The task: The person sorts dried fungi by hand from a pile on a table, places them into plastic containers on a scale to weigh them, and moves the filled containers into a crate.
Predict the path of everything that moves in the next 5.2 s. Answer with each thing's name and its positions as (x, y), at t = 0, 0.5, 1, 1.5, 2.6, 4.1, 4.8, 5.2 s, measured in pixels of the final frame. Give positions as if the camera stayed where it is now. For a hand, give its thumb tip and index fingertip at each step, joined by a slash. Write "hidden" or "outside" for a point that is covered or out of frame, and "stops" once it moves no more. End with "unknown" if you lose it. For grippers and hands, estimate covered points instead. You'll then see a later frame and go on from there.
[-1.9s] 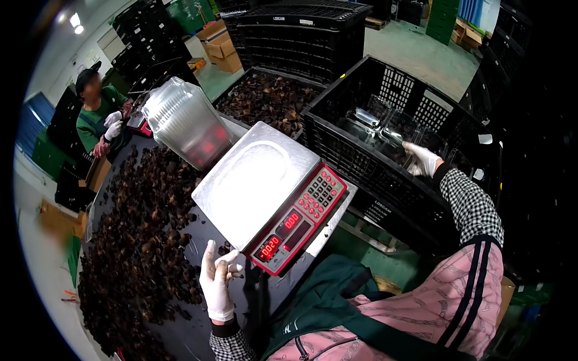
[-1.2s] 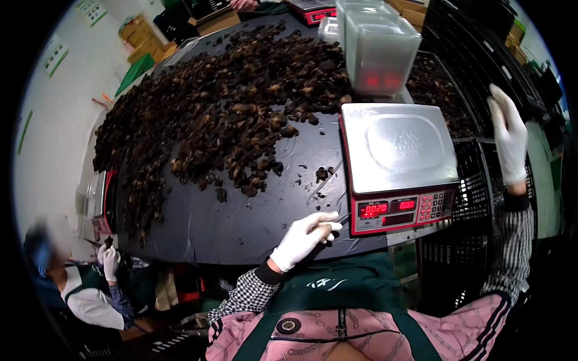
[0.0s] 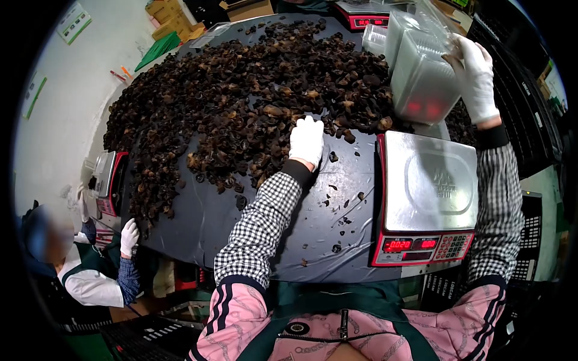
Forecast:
clear plastic clamshell container: (438, 25) (433, 191) stops
handful of dark dried fungi: (308, 120) (320, 139) (427, 208) (427, 208) (427, 208) hidden hidden hidden
left hand: (316, 132)/(316, 127) (325, 151)/(331, 141) (388, 168)/(397, 155) (313, 203)/(316, 194) (286, 192)/(288, 183) (416, 234)/(433, 210) (302, 252)/(304, 241) (264, 248)/(261, 229)
right hand: (447, 51)/(451, 35) (423, 230)/(419, 214) (418, 234)/(414, 223) (382, 260)/(383, 250) (330, 229)/(326, 208) (448, 197)/(455, 182) (330, 240)/(307, 239) (327, 251)/(321, 254)

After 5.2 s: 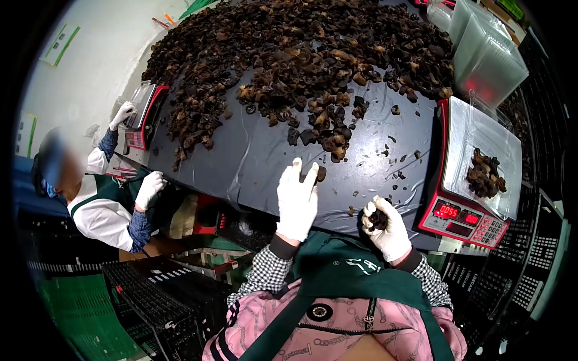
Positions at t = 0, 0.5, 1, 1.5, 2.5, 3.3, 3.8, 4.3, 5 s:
handful of dark dried fungi: (378, 219) (367, 220) (370, 219) (365, 219) (370, 220) (405, 226) (515, 187) hidden hidden
left hand: (311, 188)/(315, 165) (340, 191)/(348, 177) (317, 141)/(305, 112) (344, 129)/(336, 98) (339, 119)/(335, 105) (307, 120)/(306, 114) (392, 104)/(392, 95) (506, 193)/(505, 179) (374, 106)/(379, 93)
right hand: (379, 201)/(372, 203) (372, 196)/(353, 184) (374, 199)/(360, 202) (365, 200)/(353, 205) (371, 201)/(358, 206) (409, 202)/(392, 206) (515, 174)/(515, 168) (523, 177)/(517, 161) (510, 224)/(508, 208)

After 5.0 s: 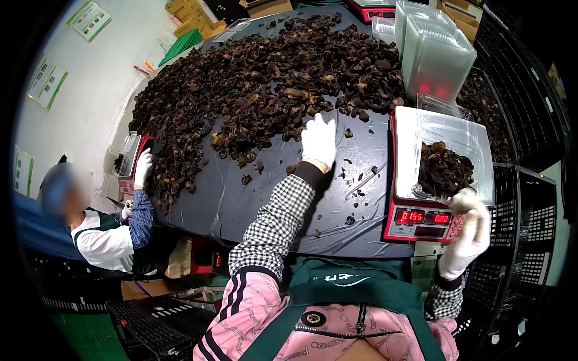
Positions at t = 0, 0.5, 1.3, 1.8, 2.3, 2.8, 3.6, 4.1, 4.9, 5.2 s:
handful of dark dried fungi: hidden (359, 218) (349, 233) (351, 233) (343, 239) (362, 237) hidden hidden hidden hidden
left hand: (325, 134)/(329, 121) (336, 172)/(341, 158) (314, 164)/(312, 152) (299, 176)/(308, 162) (297, 189)/(310, 168) (314, 175)/(325, 160) (436, 145)/(448, 138) (409, 104)/(406, 94) (469, 108)/(471, 119) (426, 75)/(432, 85)
right hand: (472, 211)/(466, 195) (367, 201)/(351, 205) (349, 219)/(338, 215) (351, 217)/(342, 219) (339, 225)/(328, 221) (360, 220)/(348, 214) (500, 161)/(489, 152) (504, 199)/(495, 188) (495, 210)/(491, 200) (494, 214)/(491, 203)

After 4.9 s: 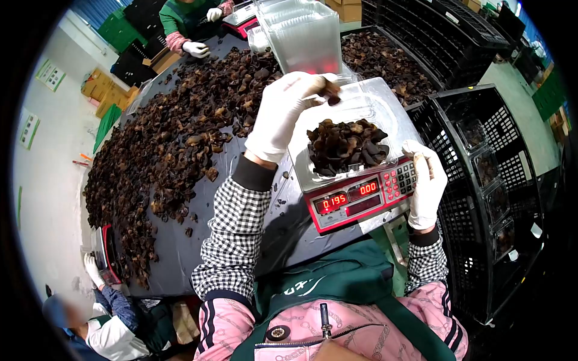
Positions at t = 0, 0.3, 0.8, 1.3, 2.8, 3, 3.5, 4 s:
left hand: (315, 78)/(328, 86) (274, 70)/(287, 75) (307, 94)/(305, 91) (324, 122)/(321, 118) (307, 179)/(293, 146) (312, 181)/(306, 160) (311, 183)/(316, 161) (307, 175)/(311, 179)
right hand: (418, 154)/(409, 145) (419, 157)/(411, 148) (418, 167)/(411, 158) (415, 171)/(409, 162) (397, 155)/(386, 160) (392, 154)/(386, 162) stops

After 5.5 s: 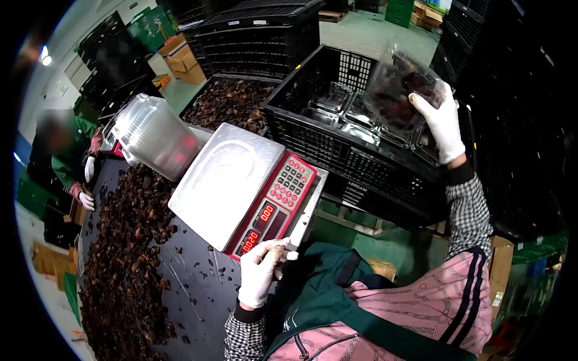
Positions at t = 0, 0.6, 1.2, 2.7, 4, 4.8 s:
clear plastic clamshell container: hidden hidden hidden (195, 210) (212, 199) (211, 199)
left hand: (278, 244)/(287, 243) (276, 251)/(285, 248) (225, 282)/(234, 276) (167, 293)/(161, 287) (183, 204)/(175, 194) (167, 273)/(158, 268)
right hand: (413, 92)/(422, 78) (404, 159)/(421, 161) (151, 120)/(142, 107) (223, 233)/(201, 237) (237, 233)/(219, 230) (219, 288)/(204, 287)

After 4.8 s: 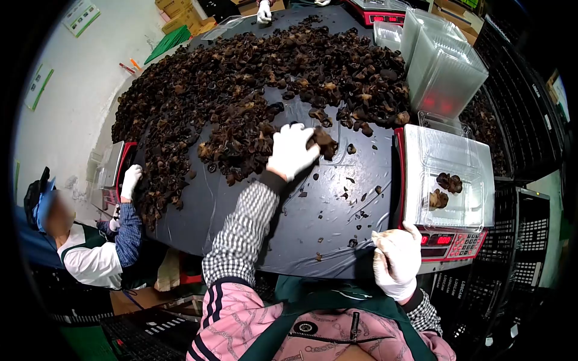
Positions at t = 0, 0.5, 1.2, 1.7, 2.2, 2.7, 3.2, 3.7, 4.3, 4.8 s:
handful of dark dried fungi: hidden (350, 169) (364, 166) (358, 260) (352, 259) (356, 259) (358, 260) (478, 214) (455, 200) (455, 200)
tan dried fungus piece: hidden (322, 156) (322, 156) (322, 156) (322, 156) (322, 156) (322, 156) (322, 156) (319, 155) (251, 291)
left hand: (317, 149)/(310, 132) (282, 174)/(279, 147) (359, 180)/(372, 169) (336, 221)/(337, 200) (335, 238)/(338, 225) (329, 221)/(326, 211) (327, 190)/(333, 182) (402, 199)/(414, 185) (323, 162)/(327, 159) (247, 289)/(249, 280)
right hand: (377, 251)/(374, 238) (350, 258)/(346, 248) (347, 262)/(346, 257) (361, 242)/(353, 246) (354, 243)/(340, 244) (355, 252)/(340, 250) (355, 258)/(341, 251) (470, 217)/(482, 197) (436, 247)/(436, 234) (359, 216)/(357, 198)

